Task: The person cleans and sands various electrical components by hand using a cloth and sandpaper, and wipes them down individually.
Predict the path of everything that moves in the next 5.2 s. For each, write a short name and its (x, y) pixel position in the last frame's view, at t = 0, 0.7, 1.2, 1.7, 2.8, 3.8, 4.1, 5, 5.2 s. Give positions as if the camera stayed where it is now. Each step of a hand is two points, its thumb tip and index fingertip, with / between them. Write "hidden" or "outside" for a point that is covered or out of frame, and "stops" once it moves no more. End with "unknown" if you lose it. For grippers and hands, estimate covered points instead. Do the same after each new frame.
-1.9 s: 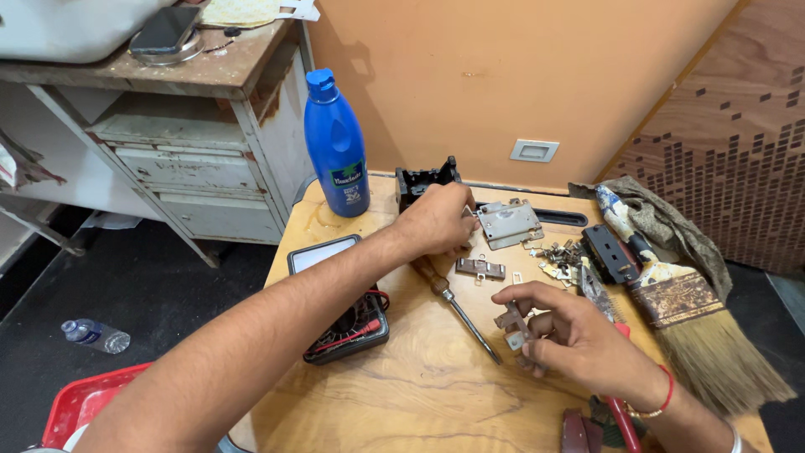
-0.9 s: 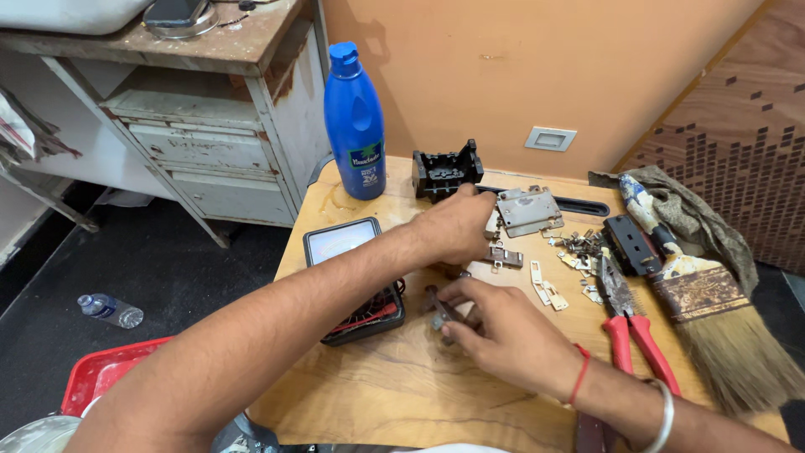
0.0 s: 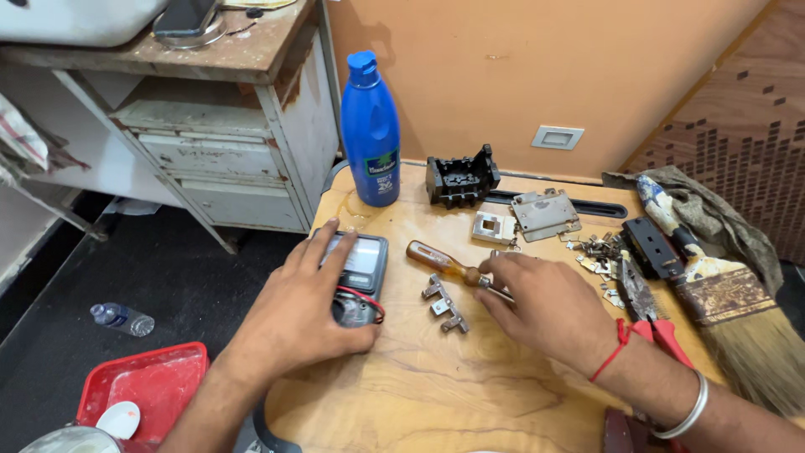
small square metal plate with hole: (488, 225) (488, 225) (500, 227) (513, 229) (566, 317) (577, 308) (556, 306) (535, 337) (531, 343)
folded maroon sandpaper: (623, 433) (623, 433) (623, 433) (623, 433) (717, 347) (625, 326) (586, 324) (623, 357) (605, 356)
amber-handled screwdriver: (475, 277) (515, 295) (536, 287) stops
left hand: (369, 327)/(348, 225) (502, 275)/(510, 249) (528, 243)/(537, 229) (519, 239)/(525, 210) (584, 323)/(587, 329) (586, 319)/(597, 316) (569, 316)/(573, 314) (605, 368)/(583, 342) (587, 351)/(579, 348)
right hand: (483, 297)/(484, 274) (518, 320)/(520, 302) (641, 351)/(636, 329) (714, 319)/(722, 308) (762, 348)/(705, 322) (656, 339)/(637, 335) (625, 343)/(608, 319) (645, 370)/(651, 339) (642, 367)/(644, 334)

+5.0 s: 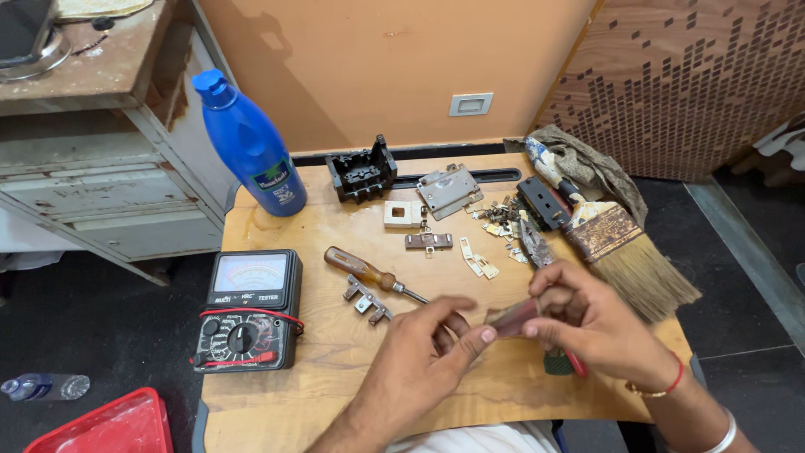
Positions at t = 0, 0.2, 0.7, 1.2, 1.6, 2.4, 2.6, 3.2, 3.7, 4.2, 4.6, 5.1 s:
small square metal plate with hole: (436, 320) (434, 326) (428, 343) (428, 343) (428, 343) (428, 343) (428, 343) (428, 343) (428, 343) (428, 343) (428, 343) (422, 338)
folded maroon sandpaper: (513, 318) (500, 321) (446, 249) (493, 233) hidden hidden hidden hidden (468, 252) (440, 250) (437, 244) (383, 229)
grey-brown cloth rag: (591, 169) (591, 169) (594, 162) (697, 212) (555, 221) (547, 243) (537, 247) (506, 273) (527, 252) (575, 205) (601, 180) (595, 172)
left hand: (485, 337)/(472, 316) (473, 324)/(471, 321) (419, 261)/(420, 262) (469, 248)/(475, 257) (483, 267)/(485, 274) (474, 297)/(492, 272) (474, 292)/(483, 268) (473, 267)/(477, 267) (432, 245)/(443, 255) (398, 241)/(411, 252) (397, 238)/(407, 246) (344, 234)/(356, 238)
right hand: (532, 325)/(536, 296) (529, 324)/(528, 293) (616, 173)/(629, 156) (629, 280)/(629, 266) (492, 251)/(513, 248) (536, 289)/(534, 279) (523, 277)/(520, 267) (505, 266)/(509, 259) (569, 217)/(575, 206) unknown

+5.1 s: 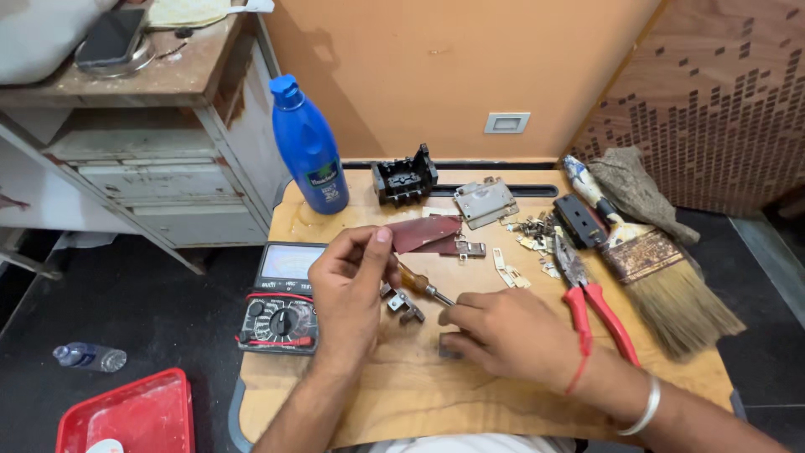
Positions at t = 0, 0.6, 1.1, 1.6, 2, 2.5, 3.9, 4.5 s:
small square metal plate with hole: (450, 345) (461, 343) (461, 343) (463, 345) (465, 347) (467, 349) (496, 313) (488, 303)
folded maroon sandpaper: (423, 235) (446, 262) (512, 278) (506, 300) (503, 296) (557, 285) (500, 290) (511, 301)
left hand: (386, 238)/(395, 243) (412, 260)/(422, 262) (472, 291)/(484, 297) (501, 320)/(503, 310) (497, 319)/(491, 319) (451, 363)/(458, 335) (495, 314)/(500, 312) (478, 306)/(480, 308)
right hand: (452, 346)/(452, 328) (486, 293)/(486, 283) (525, 287)/(514, 277) (511, 294)/(507, 270) (519, 294)/(499, 287) (561, 283)/(539, 273) (505, 301)/(508, 271) (515, 300)/(522, 265)

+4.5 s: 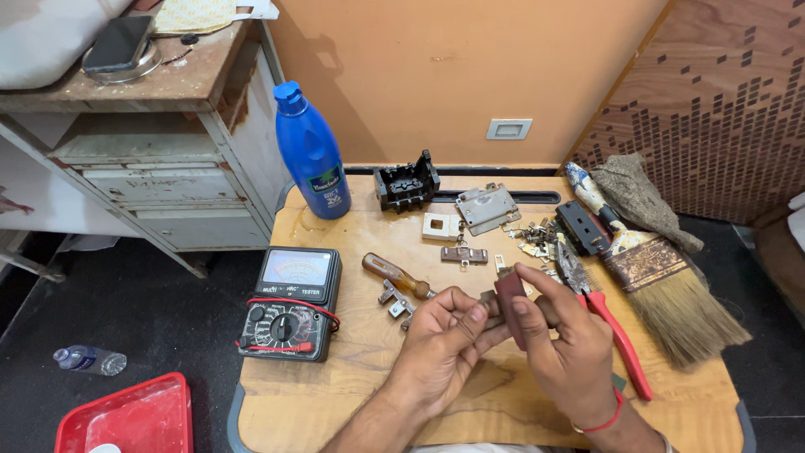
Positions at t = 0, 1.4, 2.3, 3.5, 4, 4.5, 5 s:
small square metal plate with hole: (491, 306) (492, 283) hidden (505, 301) (487, 293) (484, 298) (491, 291)
folded maroon sandpaper: (513, 305) (501, 270) (508, 273) (534, 274) (542, 278) (542, 274) (555, 270)
left hand: (480, 308)/(482, 311) (500, 301)/(490, 313) (505, 303)/(503, 313) (488, 296)/(488, 304) (470, 288)/(471, 295) (470, 293)/(469, 300) (476, 285)/(476, 293)
right hand: (518, 303)/(525, 268) (514, 276)/(514, 251) (516, 284)/(515, 258) (555, 264)/(538, 245) (553, 282)/(527, 268) (552, 287)/(527, 269) (545, 283)/(548, 269)

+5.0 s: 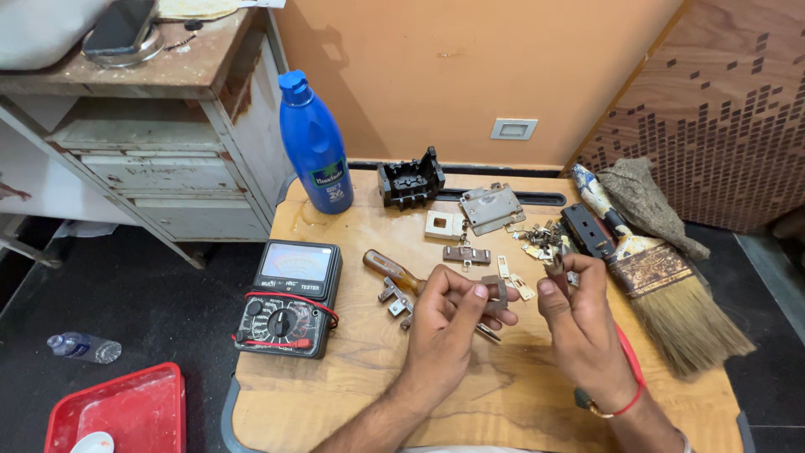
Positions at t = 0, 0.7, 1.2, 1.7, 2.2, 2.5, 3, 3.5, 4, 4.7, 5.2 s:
small square metal plate with hole: (493, 293) (506, 287) (504, 284) (501, 286) (498, 287) (498, 286) (499, 284) (499, 282) (518, 280) (517, 268) (518, 270)
folded maroon sandpaper: (557, 273) (522, 267) (507, 268) (513, 288) (521, 273) (514, 288) (492, 272) (509, 259) (526, 249) stops
left hand: (478, 286)/(477, 294) (498, 291)/(496, 292) (501, 291)/(497, 291) (501, 290)/(498, 290) (489, 289)/(490, 284) (503, 298)/(500, 288) (493, 295)/(492, 296) (500, 285)/(503, 284) (520, 289)/(525, 286) (526, 283)/(529, 280) (518, 279)/(520, 277)
right hand: (547, 287)/(551, 272) (528, 283)/(537, 260) (522, 290)/(515, 267) (507, 309)/(512, 264) (541, 291)/(537, 269) (524, 295)/(531, 279) (506, 312)/(503, 283) (514, 308)/(514, 278) (530, 297)/(527, 258) (541, 294)/(539, 253) (528, 291)/(528, 254)

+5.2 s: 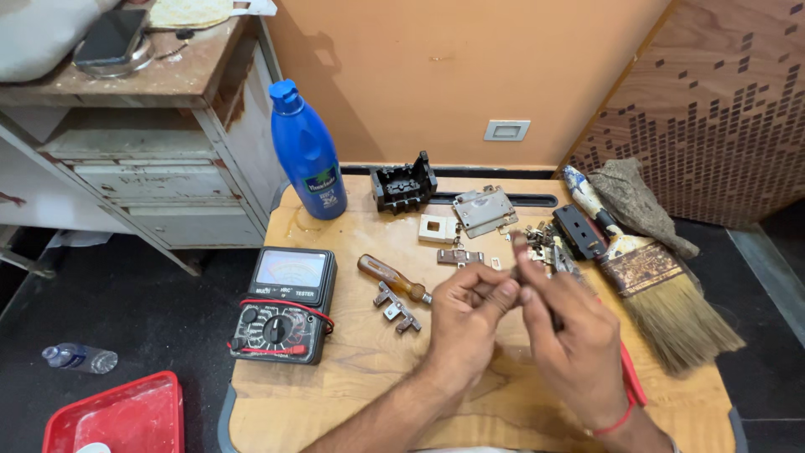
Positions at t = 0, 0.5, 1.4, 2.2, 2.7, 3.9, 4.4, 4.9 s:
small square metal plate with hole: (513, 273) (514, 275) hidden hidden hidden (514, 287) stops
left hand: (514, 283)/(516, 280) (506, 277)/(509, 276) (505, 280)/(513, 280) (528, 303)/(532, 271) (513, 291)/(529, 276) (504, 282)/(521, 275) (509, 282)/(522, 273) (504, 279)/(519, 272)
right hand: (523, 294)/(522, 257) (527, 293)/(525, 257) (531, 313)/(529, 274) (538, 306)/(542, 267) (535, 308)/(528, 269) (525, 305)/(519, 264) (528, 299)/(521, 260) (524, 303)/(517, 267)

